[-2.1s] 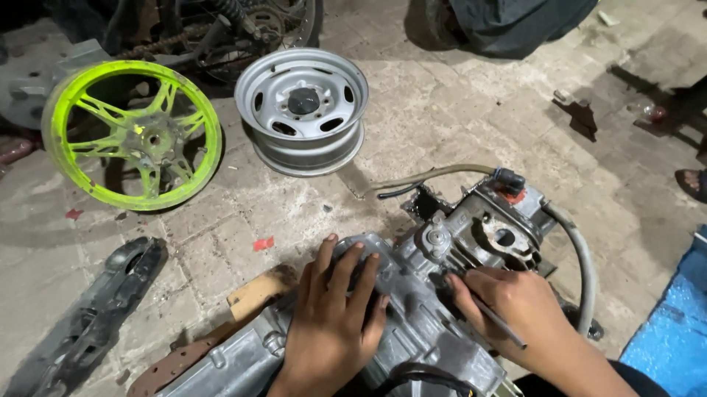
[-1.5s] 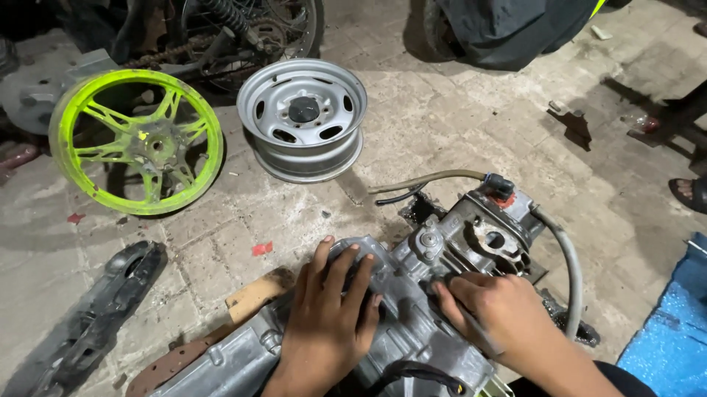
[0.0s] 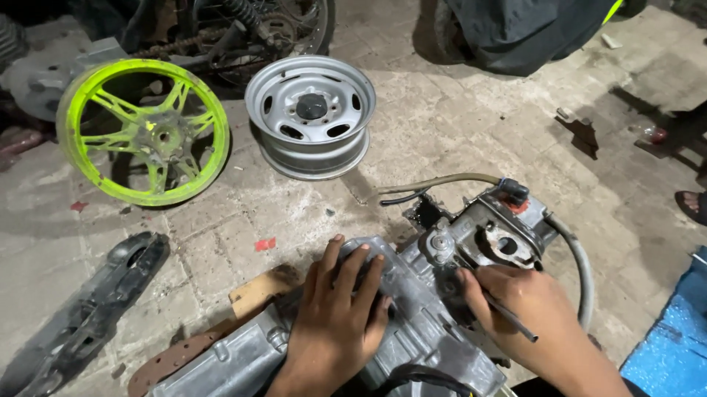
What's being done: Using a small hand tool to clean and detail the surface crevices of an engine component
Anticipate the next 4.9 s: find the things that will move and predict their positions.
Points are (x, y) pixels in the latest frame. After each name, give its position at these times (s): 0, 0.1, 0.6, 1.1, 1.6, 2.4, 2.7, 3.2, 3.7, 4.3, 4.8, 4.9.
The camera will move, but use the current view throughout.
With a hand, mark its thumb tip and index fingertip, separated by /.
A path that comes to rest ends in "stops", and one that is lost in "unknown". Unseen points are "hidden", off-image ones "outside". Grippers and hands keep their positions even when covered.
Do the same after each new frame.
small brush with a thin dark handle: (497, 307) (475, 317) (484, 308) (486, 309) (493, 306) (530, 307) (484, 303) (495, 303) (496, 303) (496, 304) (492, 311) (496, 311)
right hand: (465, 279)/(488, 307) (454, 290)/(466, 306) (454, 282)/(477, 312) (457, 284)/(478, 311) (461, 278)/(482, 311) (477, 282)/(484, 311) (447, 293)/(467, 320) (463, 277)/(474, 303) (454, 290)/(471, 321) (454, 281)/(465, 311) (446, 293)/(472, 328) (459, 285)/(485, 317)

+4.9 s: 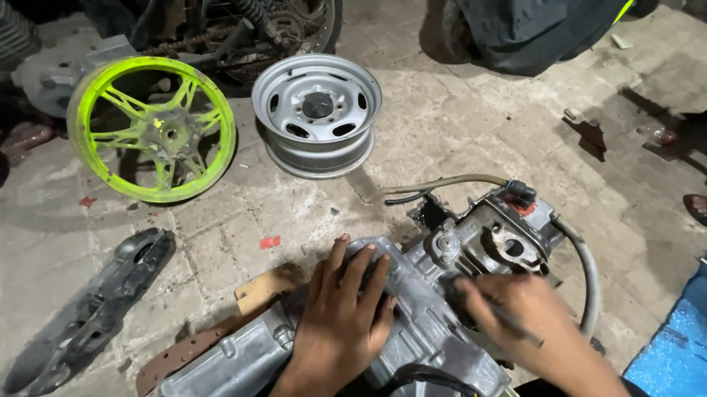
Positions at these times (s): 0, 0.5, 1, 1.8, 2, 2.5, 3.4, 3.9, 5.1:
small brush with a thin dark handle: (499, 312) (503, 301) (501, 306) (495, 308) (493, 312) (493, 311) (486, 310) (499, 318) (567, 312)
right hand: (462, 286)/(488, 318) (471, 280)/(490, 307) (462, 278)/(487, 322) (458, 284)/(483, 318) (452, 294)/(484, 324) (454, 297)/(483, 322) (456, 281)/(481, 315) (455, 302)/(482, 329) (515, 290)/(515, 317)

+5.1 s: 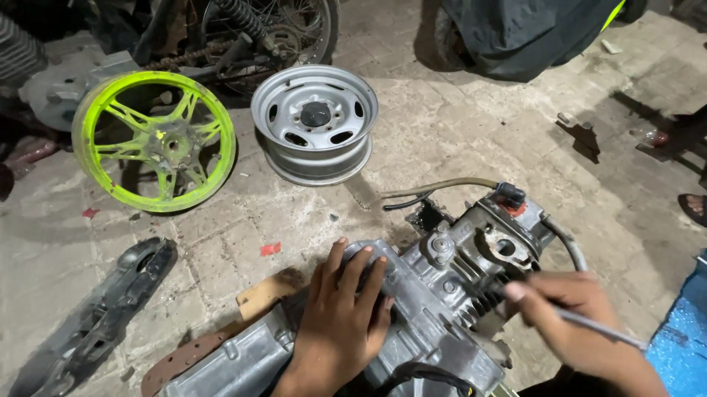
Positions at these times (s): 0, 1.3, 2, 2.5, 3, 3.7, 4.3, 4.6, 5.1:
small brush with a thin dark handle: (561, 313) (495, 326) (503, 312) (484, 312) (505, 316) (500, 314) (525, 312) (543, 306) (521, 312)
right hand: (510, 292)/(512, 319) (468, 316)/(472, 310) (467, 305)/(474, 321) (466, 297)/(465, 304) (477, 301)/(475, 321) (479, 292)/(478, 304) (501, 292)/(480, 303) (515, 285)/(499, 301) (491, 293)/(484, 311)

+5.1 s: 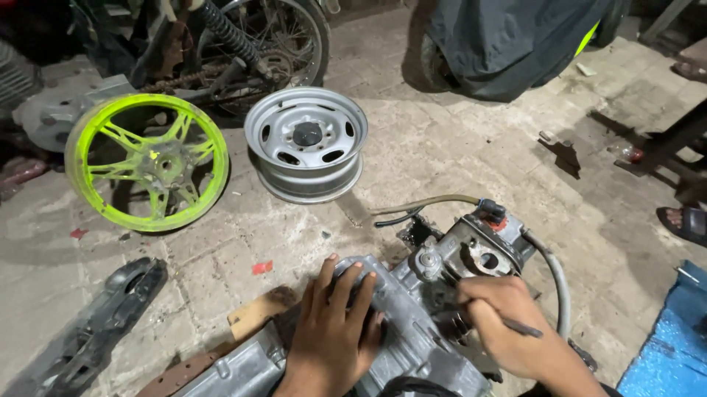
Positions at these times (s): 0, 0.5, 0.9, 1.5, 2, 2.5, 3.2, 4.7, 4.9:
small brush with a thin dark handle: (504, 322) (499, 328) (478, 327) (488, 320) (473, 326) (487, 315) (469, 322) (467, 327) (492, 315)
right hand: (475, 304)/(469, 323) (474, 313)/(471, 323) (460, 308)/(460, 313) (466, 305)/(465, 317) (449, 316)/(452, 331) (464, 303)/(466, 318) (447, 312)/(452, 324) (445, 317)/(452, 329) (461, 303)/(461, 332)

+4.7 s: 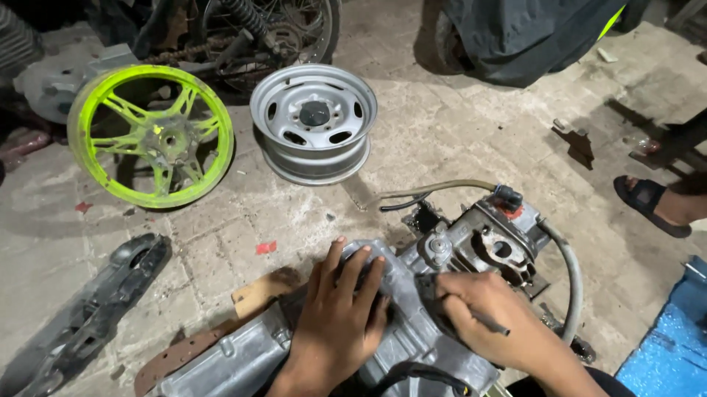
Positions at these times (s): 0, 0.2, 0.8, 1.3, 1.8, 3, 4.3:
small brush with a thin dark handle: (474, 313) (501, 302) (519, 309) (510, 311) (483, 320) (535, 326) (535, 328)
right hand: (452, 302)/(458, 314) (470, 289)/(469, 317) (488, 300)/(487, 326) (483, 293)/(465, 312) (454, 305)/(463, 330) (510, 309)/(492, 323) (496, 315)/(489, 335)

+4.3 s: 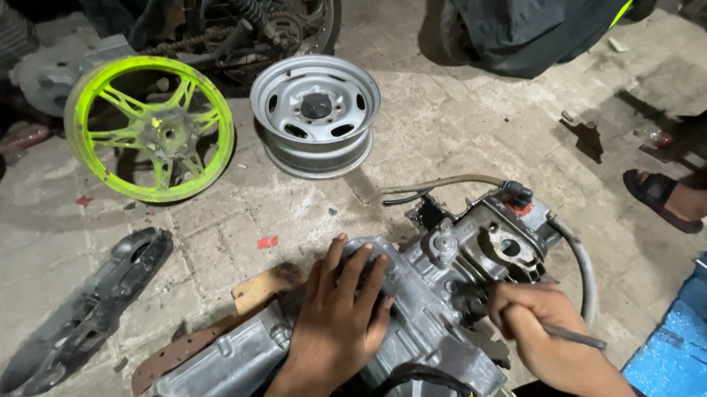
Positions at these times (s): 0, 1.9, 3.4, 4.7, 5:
small brush with a thin dark handle: (546, 329) (538, 330) (521, 329) (535, 384) (570, 364)
right hand: (505, 314)/(498, 336) (511, 314)/(501, 332) (497, 317)/(501, 339) (502, 357)/(495, 372) (532, 325)/(516, 314)

